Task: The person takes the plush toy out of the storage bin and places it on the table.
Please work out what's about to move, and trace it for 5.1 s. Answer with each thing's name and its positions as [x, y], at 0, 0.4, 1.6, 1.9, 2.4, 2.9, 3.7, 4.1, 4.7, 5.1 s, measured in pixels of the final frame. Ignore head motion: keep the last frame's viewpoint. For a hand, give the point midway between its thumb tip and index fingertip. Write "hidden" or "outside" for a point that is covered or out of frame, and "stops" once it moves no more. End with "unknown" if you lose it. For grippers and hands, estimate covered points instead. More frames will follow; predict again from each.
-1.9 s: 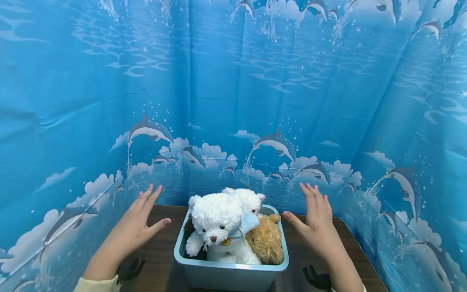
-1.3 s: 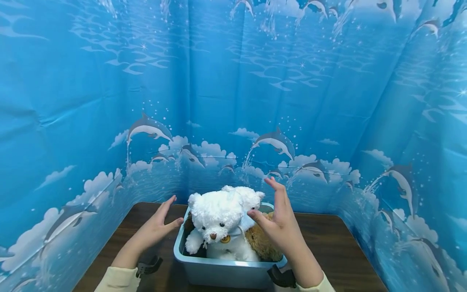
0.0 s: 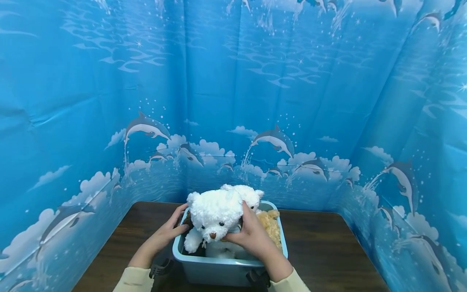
white teddy bear with blue shirt: [220, 224] [220, 221] [300, 188] [318, 183] [353, 186] [361, 196] [362, 221] [359, 230] [361, 238] [361, 240]
right hand: [216, 215] [220, 214] [310, 188] [332, 183] [367, 183] [376, 193] [378, 216] [379, 227] [383, 238] [387, 243]

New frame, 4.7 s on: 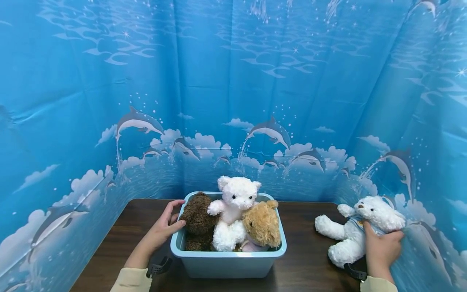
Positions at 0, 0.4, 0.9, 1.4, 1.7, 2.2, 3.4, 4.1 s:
right hand: [378, 227] [382, 231] [375, 202] [329, 173] [286, 170] [253, 174] [237, 188] [234, 197]

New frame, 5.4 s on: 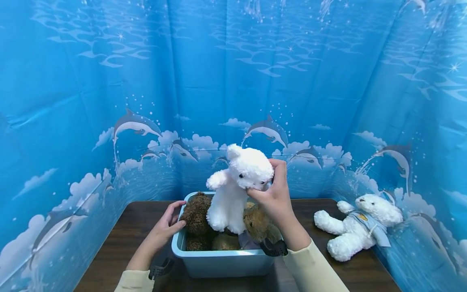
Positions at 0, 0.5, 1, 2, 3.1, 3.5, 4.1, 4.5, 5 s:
pinkish-white plush cat: [236, 188] [249, 177] [290, 168] [347, 193] [321, 223] [316, 226] [317, 226] [316, 226] [320, 225]
right hand: [249, 174] [273, 169] [321, 165] [376, 194] [338, 214] [332, 216] [331, 221] [332, 218] [326, 219]

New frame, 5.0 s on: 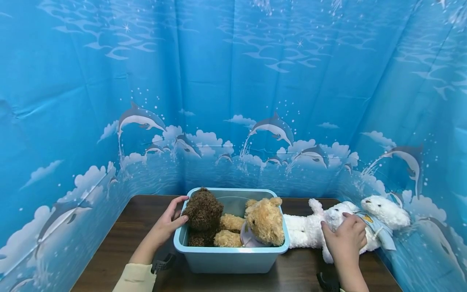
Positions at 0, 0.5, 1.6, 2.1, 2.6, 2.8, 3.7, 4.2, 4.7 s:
tan teddy bear with pink shirt: [255, 227] [255, 227] [253, 227] [248, 225] [248, 225] [248, 225] [261, 215] [294, 209] [336, 219]
right hand: [331, 220] [295, 202] [259, 219] [250, 217] [244, 221] [246, 221] [268, 206] [316, 206] [372, 213]

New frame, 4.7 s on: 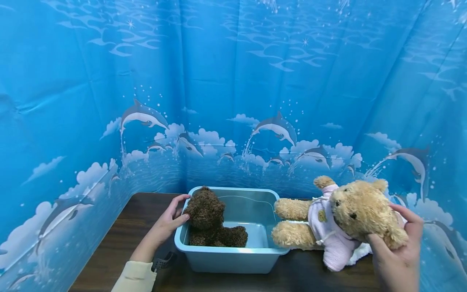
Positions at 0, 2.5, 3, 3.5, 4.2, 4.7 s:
tan teddy bear with pink shirt: [339, 221] [406, 273] [404, 273] stops
right hand: [377, 216] [441, 275] unknown

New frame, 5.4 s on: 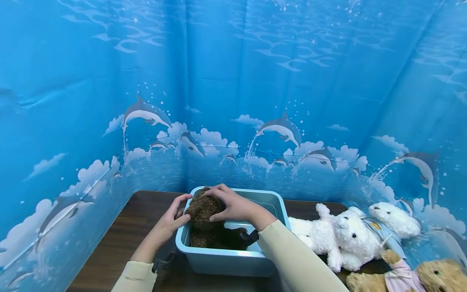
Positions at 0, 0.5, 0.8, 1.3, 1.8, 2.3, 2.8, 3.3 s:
dark brown teddy bear: [207, 221] [207, 222] [208, 224] [210, 224] [216, 221] [219, 210] [221, 196] [279, 172]
right hand: [200, 206] [206, 207] [202, 208] [206, 216] [211, 209] [218, 186] [233, 174] [302, 169]

